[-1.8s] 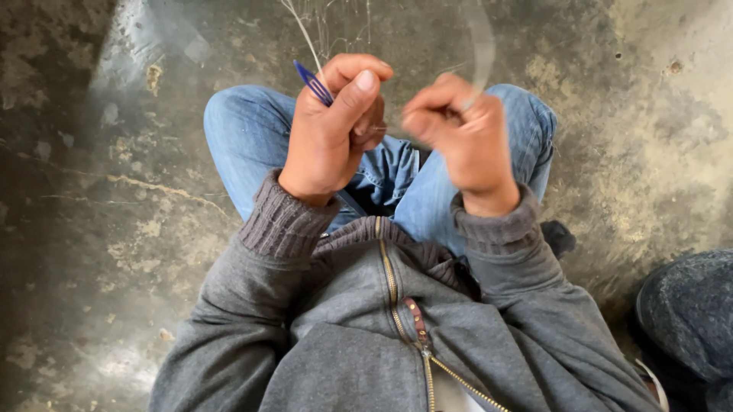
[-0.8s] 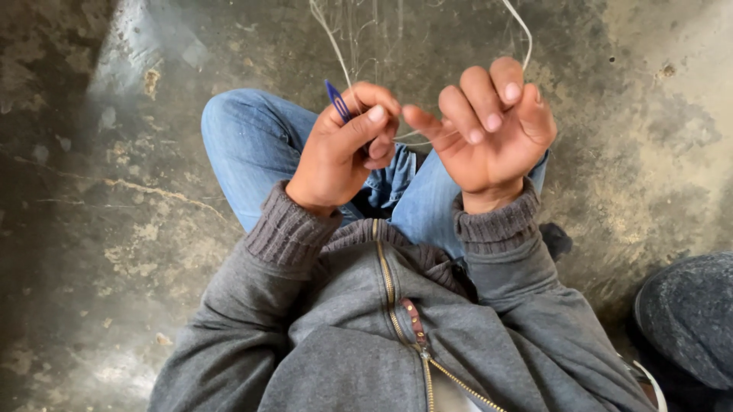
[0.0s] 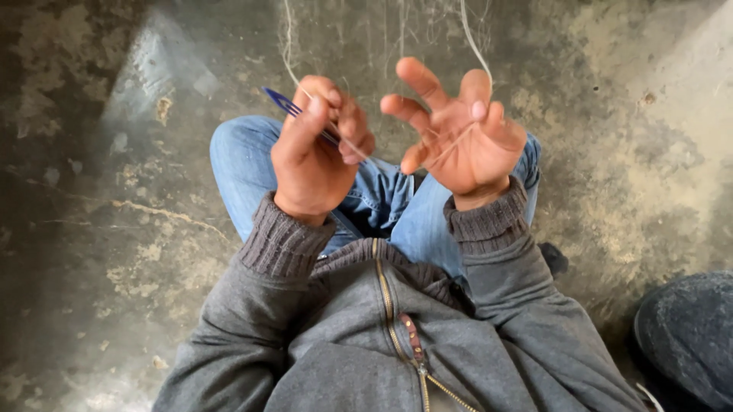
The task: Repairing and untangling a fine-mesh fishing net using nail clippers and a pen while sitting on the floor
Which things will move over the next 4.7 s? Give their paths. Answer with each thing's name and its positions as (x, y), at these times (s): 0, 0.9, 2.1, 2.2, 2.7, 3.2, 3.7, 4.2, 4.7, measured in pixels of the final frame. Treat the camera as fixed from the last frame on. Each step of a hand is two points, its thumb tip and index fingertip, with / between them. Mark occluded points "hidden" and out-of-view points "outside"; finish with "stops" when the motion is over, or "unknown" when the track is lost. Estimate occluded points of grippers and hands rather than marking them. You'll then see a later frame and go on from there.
blue plastic netting needle (pen-like): (302, 118) (304, 125) (385, 230) (379, 208) (403, 213) (442, 260) (451, 255) (400, 226) (450, 374)
white fine-mesh fishing net: (392, 40) (400, 49) (428, 56) (427, 58) (419, 60) (433, 53) (442, 52) (454, 53) (452, 58)
left hand: (323, 102)/(333, 106) (313, 122)/(320, 119) (416, 200)/(424, 189) (403, 175)/(412, 157) (406, 181)/(432, 159) (451, 226)/(466, 200) (463, 225)/(453, 218) (409, 236)/(398, 205) (453, 359)/(473, 352)
right hand: (489, 109)/(478, 121) (529, 122)/(518, 135) (505, 114)/(497, 135) (506, 118)/(496, 136) (508, 120)/(497, 138) (522, 114)/(511, 135) (525, 128)/(516, 151) (533, 140)/(522, 157) (557, 177)/(543, 196)

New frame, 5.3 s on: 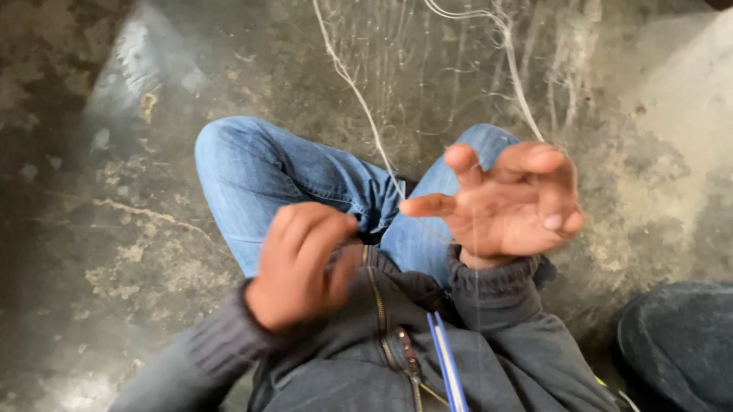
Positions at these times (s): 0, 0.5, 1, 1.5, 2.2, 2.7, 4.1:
metal nail clippers: hidden hidden (275, 207) (434, 250) (438, 236) (460, 237) (427, 248)
white fine-mesh fishing net: (464, 63) (478, 64) (474, 66) (507, 64) (539, 64) (547, 65) (526, 80)
left hand: (347, 266)/(342, 248) (296, 280)/(300, 248) (274, 209)/(287, 200) (408, 239)/(418, 189) (417, 212)/(427, 203) (456, 268)/(461, 233) (415, 299)/(410, 279)
right hand: (570, 218)/(554, 236) (573, 217)/(554, 235) (566, 224)/(548, 239) (547, 250)/(533, 261) (563, 260)/(536, 267) (593, 257)/(560, 270) (537, 279)/(512, 284)

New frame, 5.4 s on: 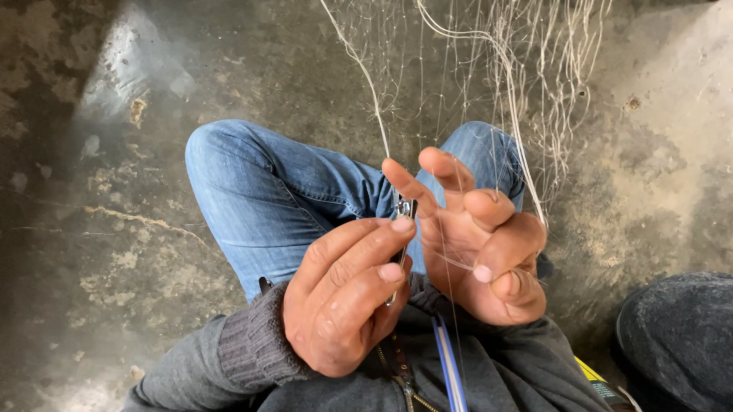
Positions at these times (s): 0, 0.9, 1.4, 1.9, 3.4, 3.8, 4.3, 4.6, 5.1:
blue plastic netting needle (pen-like): (450, 365) (450, 365) (370, 270) (278, 160) (317, 132) (389, 102) (383, 138) (379, 135) (401, 132)
white fine-mesh fishing net: (487, 80) (454, 48) (434, 28) outside (465, 33) (487, 29) (482, 48) (495, 46) (501, 49)
left hand: (403, 275)/(387, 274) (296, 267)/(302, 257) (429, 353)/(412, 362) (244, 128)/(272, 150) (305, 115)/(322, 122) (429, 134)/(440, 96) (420, 143)/(417, 151) (416, 138)/(411, 150) (443, 149)/(456, 124)
right hand: (501, 279)/(483, 283) (556, 209)/(535, 227) (526, 197)/(511, 214) (474, 132)/(482, 121) (639, 117)/(544, 111) (592, 113)/(471, 131) (601, 109)/(500, 117) (620, 116)/(533, 113) (603, 114)/(518, 121)

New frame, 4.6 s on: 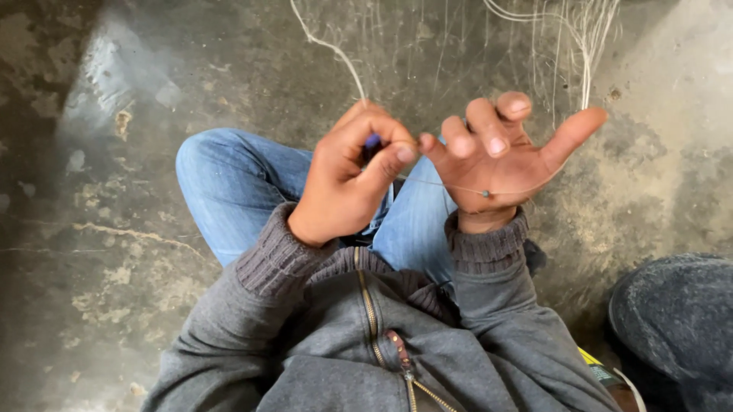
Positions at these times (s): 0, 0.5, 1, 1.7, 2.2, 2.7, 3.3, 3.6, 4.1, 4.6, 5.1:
blue plastic netting needle (pen-like): (372, 143) (395, 139) (388, 147) (348, 141) (327, 147) (319, 128) (459, 205) (480, 188) (465, 203) (465, 205) (458, 211)
white fine-mesh fishing net: (481, 51) (487, 54) (489, 54) (498, 50) (490, 51) (512, 58) (516, 54) (521, 49) (520, 44) (520, 46) (515, 62)
left hand: (409, 143)/(405, 155) (436, 153)/(447, 128) (414, 151)/(413, 161) (379, 139)/(395, 148) (322, 123)/(343, 129) (328, 111)/(355, 110) (452, 208)/(446, 194) (481, 199)/(468, 181) (371, 201)/(358, 196) (351, 225)/(350, 231) (352, 235)/(350, 238)
right hand: (602, 112)/(520, 115) (586, 111)/(506, 124) (605, 116)/(538, 122) (652, 128)/(574, 127) (675, 130)/(612, 125) (671, 135)/(601, 147) (672, 140)/(624, 152) (672, 144)/(612, 156) (671, 140)/(608, 148) (658, 131)/(598, 144) (646, 132)/(583, 149)

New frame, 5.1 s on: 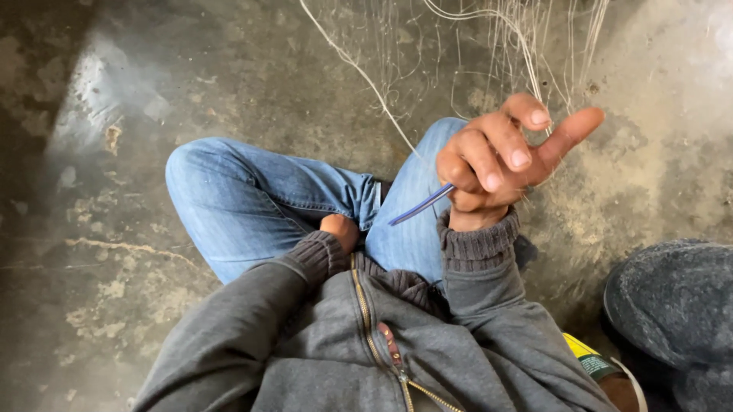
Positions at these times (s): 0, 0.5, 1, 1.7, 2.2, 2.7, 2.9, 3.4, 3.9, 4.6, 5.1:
blue plastic netting needle (pen-like): (433, 198) (432, 204) (437, 210) (447, 252) (474, 239) (473, 228) (466, 225) (468, 211) (440, 192) (427, 183) (423, 203)
metal nail clippers: hidden hidden hidden hidden hidden (388, 274) (401, 307) (346, 289) (350, 186) (421, 111) (428, 120)
white fine-mesh fishing net: (475, 51) (474, 56) (470, 56) (487, 83) (506, 72) (485, 73) (472, 81) (474, 45) (441, 11) (452, 13) (455, 23)
left hand: (344, 238)/(342, 241) (360, 224)/(357, 226) (346, 203)/(341, 209) (356, 200)/(351, 205) (369, 237)/(359, 236) (388, 289)/(371, 277) (399, 320)/(386, 249) (352, 299)/(363, 269) (359, 202)/(366, 167) (419, 132)/(417, 98) (422, 142)/(425, 109)
right hand: (603, 112)/(540, 127) (606, 113)/(539, 135) (605, 106)/(538, 129) (687, 131)/(583, 164) (718, 122)/(618, 154) (648, 102)/(594, 135) (629, 99)/(576, 127) (632, 85)/(579, 110) (565, 74)/(515, 99) (559, 64)/(507, 94) (555, 72)/(505, 105)

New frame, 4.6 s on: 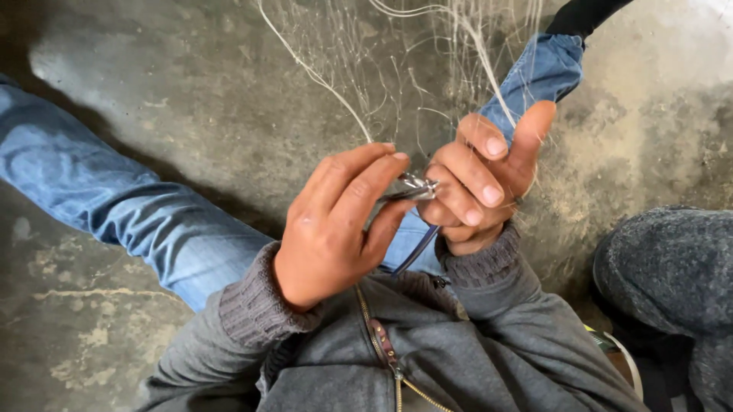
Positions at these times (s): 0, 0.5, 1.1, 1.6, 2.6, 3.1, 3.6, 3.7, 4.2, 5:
blue plastic netting needle (pen-like): (421, 245) (420, 270) (419, 276) (414, 276) (443, 232) (435, 206) (231, 101) (207, 127) (173, 190) (219, 199)
metal nail clippers: (409, 189) (418, 214) (414, 222) (409, 226) (318, 194) (304, 223) stops
white fine-mesh fishing net: (429, 63) (434, 80) (431, 85) (425, 85) (448, 51) (448, 44) (424, 37) (377, 49) (348, 64) (302, 66)
left hand: (408, 193)/(401, 159) (413, 208)/(412, 175) (411, 214)/(416, 183) (406, 211)/(412, 188) (321, 205)/(311, 196) (425, 221)/(424, 203) (247, 114)/(286, 126) (220, 138)/(260, 152) (193, 203)/(231, 211) (227, 213)/(266, 214)
right hand: (549, 106)/(498, 157) (547, 120)/(499, 176) (540, 125)/(495, 183) (534, 127)/(487, 185) (573, 101)/(537, 136) (575, 106)/(513, 132) (596, 94)/(444, 92) (598, 80)/(435, 123) (595, 102)/(461, 67) (477, 95)/(417, 90)

